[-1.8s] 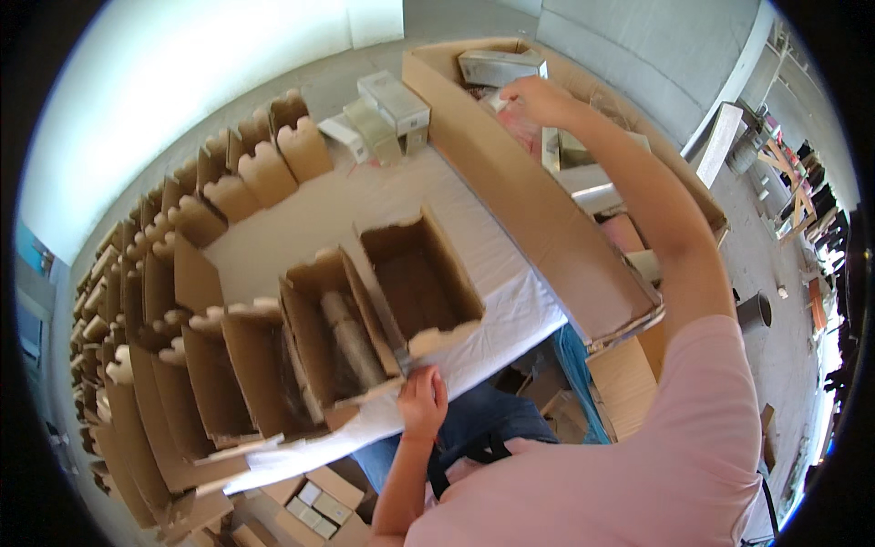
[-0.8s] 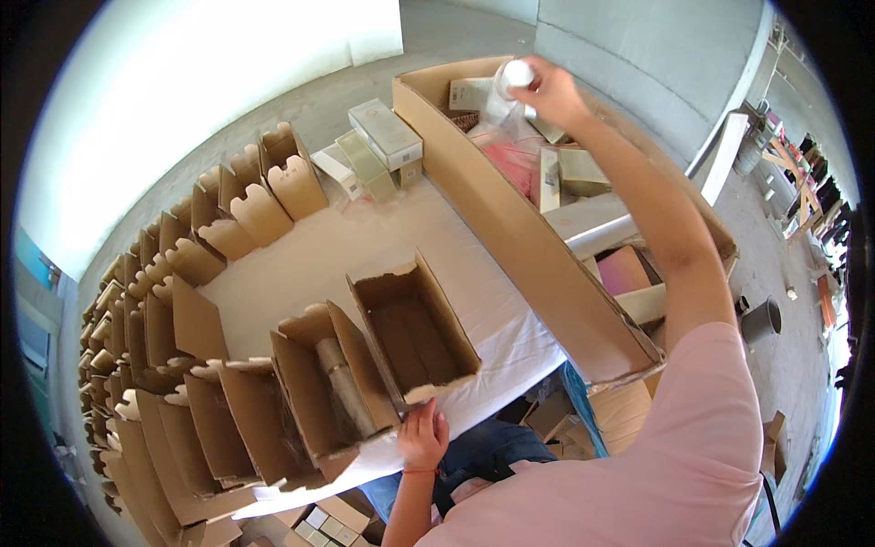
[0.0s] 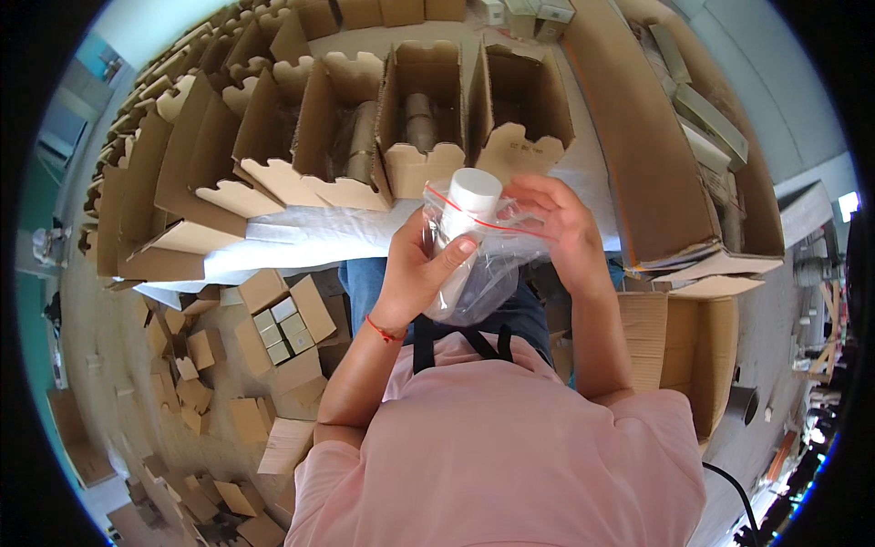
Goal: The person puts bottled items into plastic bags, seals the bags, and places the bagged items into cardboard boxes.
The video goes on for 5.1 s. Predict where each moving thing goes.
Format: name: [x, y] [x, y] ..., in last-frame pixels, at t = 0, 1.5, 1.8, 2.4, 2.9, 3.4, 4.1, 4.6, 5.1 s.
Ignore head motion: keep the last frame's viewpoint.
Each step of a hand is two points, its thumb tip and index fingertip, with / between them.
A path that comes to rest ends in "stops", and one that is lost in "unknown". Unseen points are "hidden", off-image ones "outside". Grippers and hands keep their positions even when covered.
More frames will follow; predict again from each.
white bottle in clear zip bag: [462, 235] [458, 245] [462, 245] [462, 237] [468, 249] [461, 255] [469, 282] [616, 169] [498, 99]
left hand: [474, 245]/[467, 211] [428, 208]/[430, 200] [434, 204]/[432, 202] [457, 210]/[456, 198] [459, 226]/[460, 215] [467, 227]/[463, 220] [486, 269]/[489, 258] [491, 190]/[497, 158] [526, 188]/[530, 158]
right hand: [523, 233]/[514, 190] [490, 213]/[494, 209] [490, 211]/[498, 209] [490, 204]/[496, 198] [483, 223]/[484, 212] [486, 227]/[490, 212] [502, 269]/[496, 257] [686, 194]/[692, 160] [522, 115]/[520, 99]

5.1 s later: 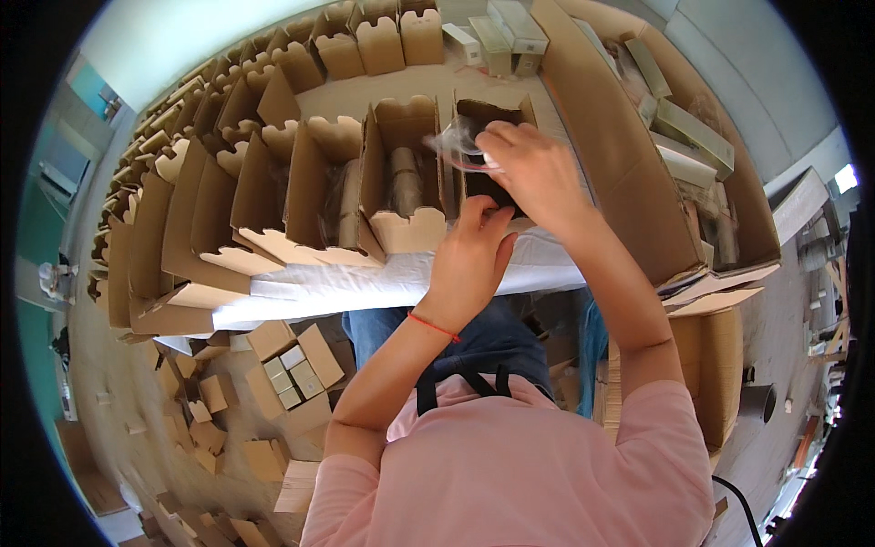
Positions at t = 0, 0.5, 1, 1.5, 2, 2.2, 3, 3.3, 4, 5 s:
white bottle in clear zip bag: [476, 150] [476, 163] [476, 173] stops
white bottle in clear zip bag: [723, 227] [723, 227] [723, 227] [723, 227] [725, 224] [744, 188] [443, 327] [446, 319] [455, 304] [468, 283]
small open cardboard box: [495, 150] [488, 150] [480, 164] stops
left hand: [508, 239]/[509, 209] [492, 243]/[495, 217] [487, 253]/[487, 218] [493, 295]/[505, 279] [479, 304]/[495, 291] [475, 309]/[489, 296] [427, 386]/[436, 263] [420, 309]/[424, 271] [434, 275]/[437, 266] [446, 263]/[442, 244]
right hand: [499, 167]/[494, 151] [480, 185]/[480, 176] [495, 179]/[510, 140] [729, 216]/[730, 203] [740, 203]/[740, 200] [773, 165]/[774, 167] [495, 271]/[506, 275] [501, 271]/[513, 267] [472, 284]/[473, 274] [472, 260]/[482, 253]

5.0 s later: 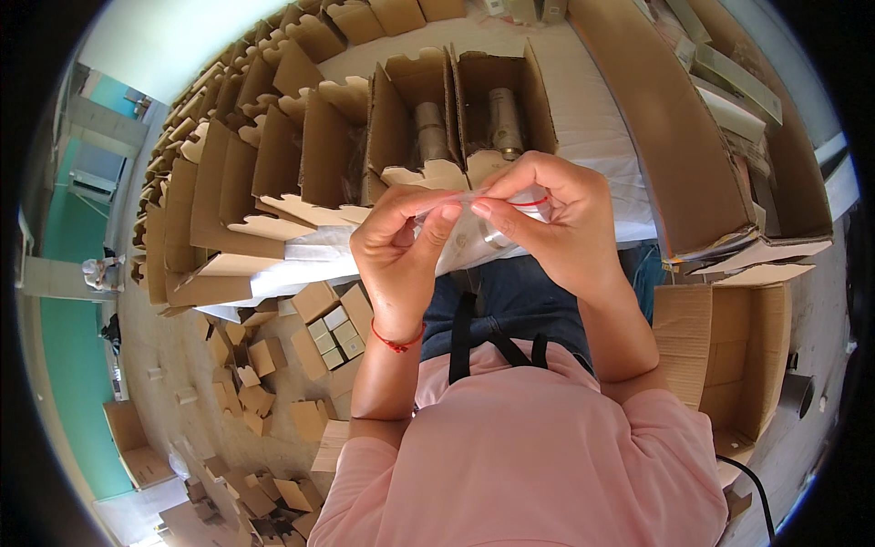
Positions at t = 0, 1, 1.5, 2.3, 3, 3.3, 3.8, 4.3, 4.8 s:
white bottle in clear zip bag: [479, 235] [469, 241] [466, 253] [443, 251] [527, 153] [550, 107] [304, 32] [376, 57] [361, 81]
small open cardboard box: [284, 74] [284, 74] [284, 74] [284, 74] [288, 74] [343, 51] [331, 66] [329, 45] [345, 63]
left hand: [457, 214]/[450, 194] [437, 213]/[427, 200] [460, 234]/[460, 227] [432, 243]/[427, 227] [295, 78]/[291, 85] [347, 56]/[342, 61] [358, 84]/[345, 89] [360, 91]/[354, 98] [238, 250]/[236, 233]
right hand: [484, 210]/[493, 203] [487, 214]/[492, 205] [501, 231]/[504, 225] [492, 271]/[482, 215] [614, 136]/[607, 108] [640, 86]/[635, 62] [319, 35]/[316, 16] [373, 92]/[364, 93] [359, 48]/[388, 13]

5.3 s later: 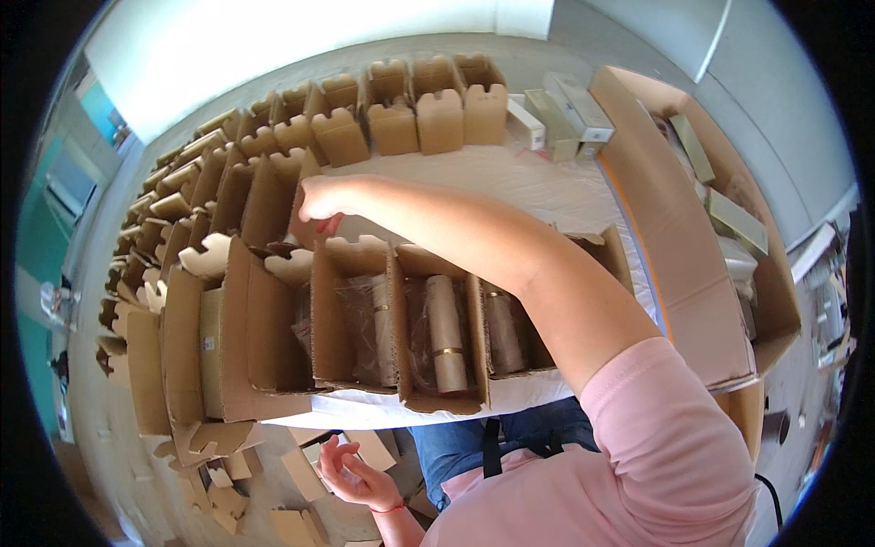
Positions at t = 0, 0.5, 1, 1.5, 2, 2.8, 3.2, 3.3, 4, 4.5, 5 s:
white bottle in clear zip bag: hidden hidden hidden hidden hidden [706, 259] [706, 259] [706, 259] [706, 259] [698, 262] [789, 247]
small open cardboard box: [280, 200] [313, 194] stops
long pale gold product carton: [737, 220] [737, 220] [739, 226] [739, 199] [767, 201] [767, 201] [767, 201] [767, 201] [767, 201] [767, 201] hidden
long silver product carton: [736, 257] [736, 257] [736, 257] [736, 257] [712, 240] [723, 205] stops
long shiny gold product carton: hidden hidden [716, 295] [716, 295] [716, 295] [743, 210] [727, 208] [733, 222] [713, 276] [734, 289] [734, 289]
left hand: [342, 457]/[323, 443] [422, 440]/[432, 424] [571, 374]/[585, 362] [560, 374]/[573, 364] [563, 375]/[574, 367] [566, 374]/[579, 366] [562, 375]/[576, 365] [564, 374]/[576, 366] [565, 376]/[578, 366] [567, 374]/[580, 365] [584, 371]/[595, 362]
right hand: [307, 221]/[308, 206] [663, 143]/[652, 122] [749, 236]/[750, 205] [737, 230]/[743, 201] [719, 270]/[716, 227] [735, 221]/[739, 197] [739, 208]/[746, 205] [718, 245]/[715, 248] [703, 252]/[704, 249] [675, 275]/[674, 270] [762, 241]/[764, 217]

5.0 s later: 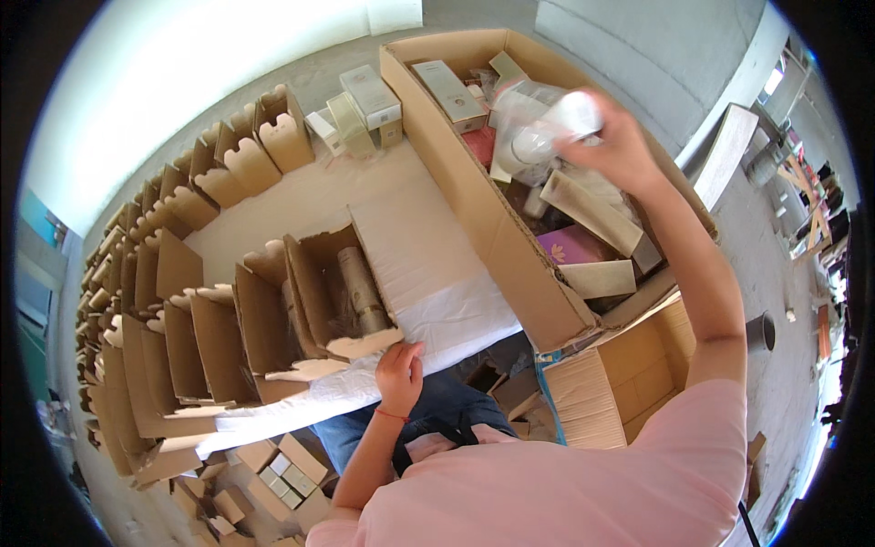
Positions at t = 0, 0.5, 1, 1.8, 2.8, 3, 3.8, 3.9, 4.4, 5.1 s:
white bottle in clear zip bag: [550, 131] [320, 460] [335, 457] [305, 440] [299, 452] [302, 454] [300, 450] [299, 452] [302, 447] [304, 448]
left hand: [416, 355]/[424, 344] [304, 415]/[349, 333] [267, 455]/[280, 414] [288, 401]/[289, 395] [305, 418]/[286, 399] [312, 427]/[290, 406] [300, 407]/[286, 402] [305, 404]/[291, 395] [301, 402]/[293, 395] [298, 400]/[289, 394]
right hand: [556, 145]/[558, 115] [463, 441]/[452, 369] [397, 427]/[398, 366] [368, 384]/[367, 376] [323, 396]/[313, 391] [323, 398]/[319, 392] [320, 412]/[311, 407] [319, 411]/[313, 404] [322, 395]/[322, 386] [320, 400]/[310, 388]

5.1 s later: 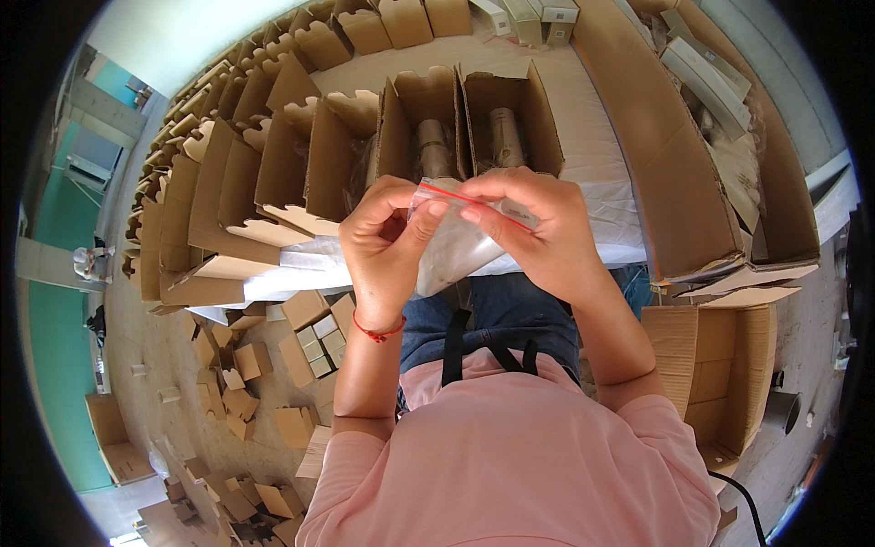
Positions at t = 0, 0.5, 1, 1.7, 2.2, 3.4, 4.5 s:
white bottle in clear zip bag: [461, 246] [456, 250] [437, 239] [443, 255] [501, 191] [631, 149] [546, 186]
left hand: [445, 208]/[438, 196] [442, 208]/[436, 200] [412, 200]/[405, 199] [446, 243]/[440, 239] [417, 142]/[405, 97] [175, 213]/[171, 208] [432, 435]/[416, 445]
right hand: [474, 215]/[469, 197] [467, 215]/[467, 206] [470, 213]/[470, 203] [477, 238]/[474, 231] [568, 198]/[582, 148] [698, 142]/[686, 121] [568, 155]/[544, 110]

